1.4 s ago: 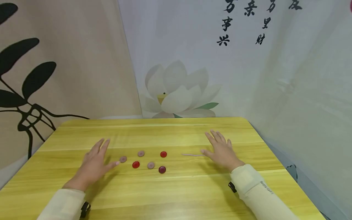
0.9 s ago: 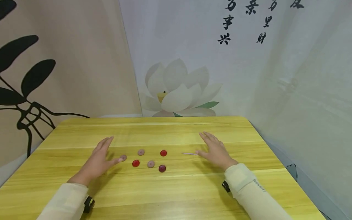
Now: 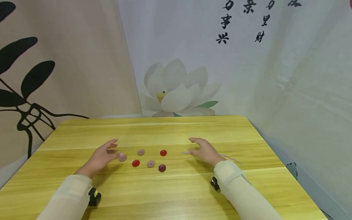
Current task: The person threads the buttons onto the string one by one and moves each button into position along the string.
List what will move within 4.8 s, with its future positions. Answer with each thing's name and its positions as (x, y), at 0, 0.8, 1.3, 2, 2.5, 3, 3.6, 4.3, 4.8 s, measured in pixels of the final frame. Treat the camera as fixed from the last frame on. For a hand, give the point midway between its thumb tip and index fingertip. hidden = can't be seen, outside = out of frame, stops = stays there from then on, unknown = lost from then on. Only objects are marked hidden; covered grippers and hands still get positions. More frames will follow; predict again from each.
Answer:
pale pink button: (123, 158) (123, 158) (123, 158) (123, 158) (124, 159) (122, 157) (125, 148) (137, 142) (147, 142)
left hand: (118, 146) (121, 153) (122, 156) (122, 161) (123, 161) (122, 158) (124, 148) (135, 141) (144, 141)
right hand: (185, 145) (181, 151) (181, 153) (181, 156) (182, 155) (184, 151) (184, 150) stops

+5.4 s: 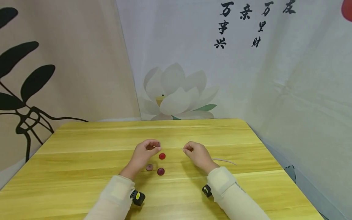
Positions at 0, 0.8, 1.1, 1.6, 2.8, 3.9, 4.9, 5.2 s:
pale pink button: (159, 145) (173, 147) (175, 149) (178, 150) (179, 151) stops
left hand: (157, 145) (170, 147) (172, 149) (175, 149) (176, 150) (176, 151) stops

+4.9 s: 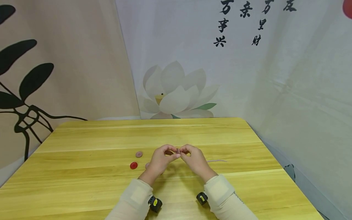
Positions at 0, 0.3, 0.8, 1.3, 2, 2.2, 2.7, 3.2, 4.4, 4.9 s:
pale pink button: (178, 152) (179, 152) (180, 151) (179, 151) (179, 152) (179, 152) (180, 153) (183, 155) (198, 153) (204, 153)
thin pink string: (209, 161) (209, 161) (209, 161) (209, 162) (207, 162) (208, 161) (211, 161) (213, 161) (192, 153) (198, 153)
left hand: (176, 153) (176, 152) (176, 151) (175, 151) (173, 150) (174, 150) (173, 151) (171, 150) stops
right hand: (176, 152) (176, 152) (176, 152) (176, 152) (173, 151) (173, 152) (175, 154) (179, 155) (194, 154) (199, 154)

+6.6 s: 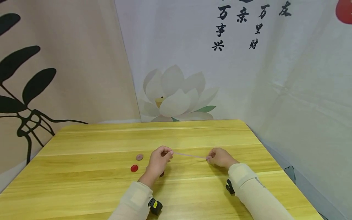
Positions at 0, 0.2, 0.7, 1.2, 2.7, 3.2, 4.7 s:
thin pink string: (200, 157) (200, 157) (200, 159) (193, 158) (215, 161) stops
left hand: (170, 152) (170, 152) (171, 152) (171, 153) (174, 154) (174, 154) (145, 150)
right hand: (205, 160) (205, 160) (204, 158) (192, 155) (173, 155) (173, 157) (173, 159)

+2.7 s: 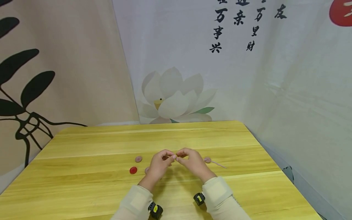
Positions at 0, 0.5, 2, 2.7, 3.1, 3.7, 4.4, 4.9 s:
left hand: (173, 156) (173, 155) (144, 152) (136, 160) (133, 164) (133, 168) stops

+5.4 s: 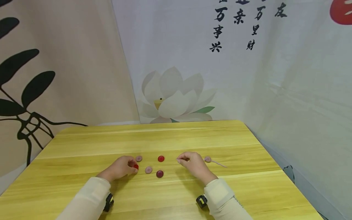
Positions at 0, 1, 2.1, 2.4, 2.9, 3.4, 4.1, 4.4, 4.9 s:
red button: (136, 167) (147, 156) (159, 154) (162, 156) (169, 158) (173, 159) stops
thin pink string: (212, 161) (212, 161) (203, 161) stops
left hand: (135, 169) (144, 158) (158, 155) (161, 157) (167, 159) (170, 160) stops

